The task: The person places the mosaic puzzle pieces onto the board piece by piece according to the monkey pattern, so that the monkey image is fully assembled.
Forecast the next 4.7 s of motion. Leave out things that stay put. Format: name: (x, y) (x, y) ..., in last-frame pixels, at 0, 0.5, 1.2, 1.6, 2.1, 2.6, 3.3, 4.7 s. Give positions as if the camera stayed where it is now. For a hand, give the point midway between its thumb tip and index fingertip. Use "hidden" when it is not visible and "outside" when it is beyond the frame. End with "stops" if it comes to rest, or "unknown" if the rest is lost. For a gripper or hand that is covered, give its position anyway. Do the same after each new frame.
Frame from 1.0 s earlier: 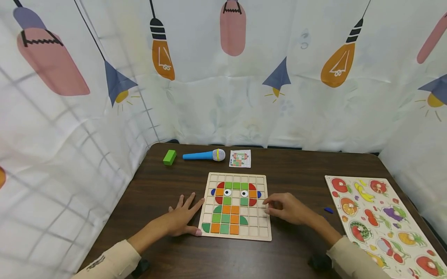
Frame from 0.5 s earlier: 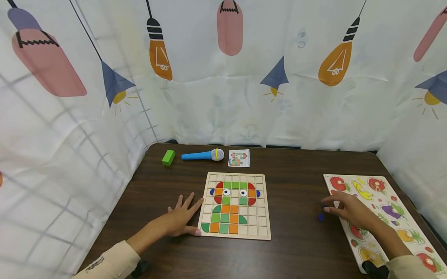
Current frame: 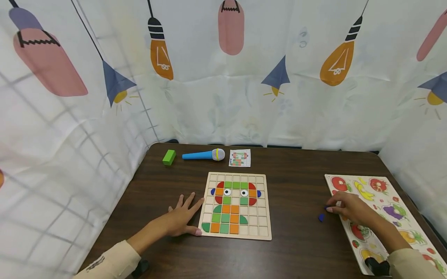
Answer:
small blue semicircle mosaic piece: (326, 208) (327, 208) (262, 204) (223, 212) (207, 216) (209, 216) (207, 218) (205, 218)
right hand: (322, 211) (321, 209) (253, 210) (214, 218) (197, 221) (199, 221) (201, 221) (280, 208)

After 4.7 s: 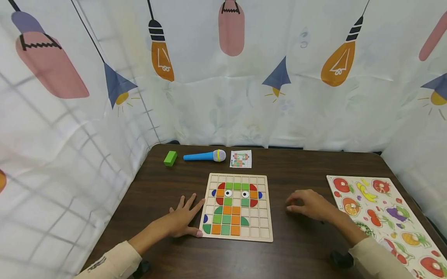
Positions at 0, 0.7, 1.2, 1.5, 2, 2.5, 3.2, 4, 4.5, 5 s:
small blue semicircle mosaic piece: hidden (323, 220) (323, 220) (324, 221) (313, 218) (302, 214) (232, 206) (210, 211) stops
right hand: (281, 209) (320, 225) (317, 224) (318, 226) (316, 222) (292, 218) (222, 209) (200, 211) stops

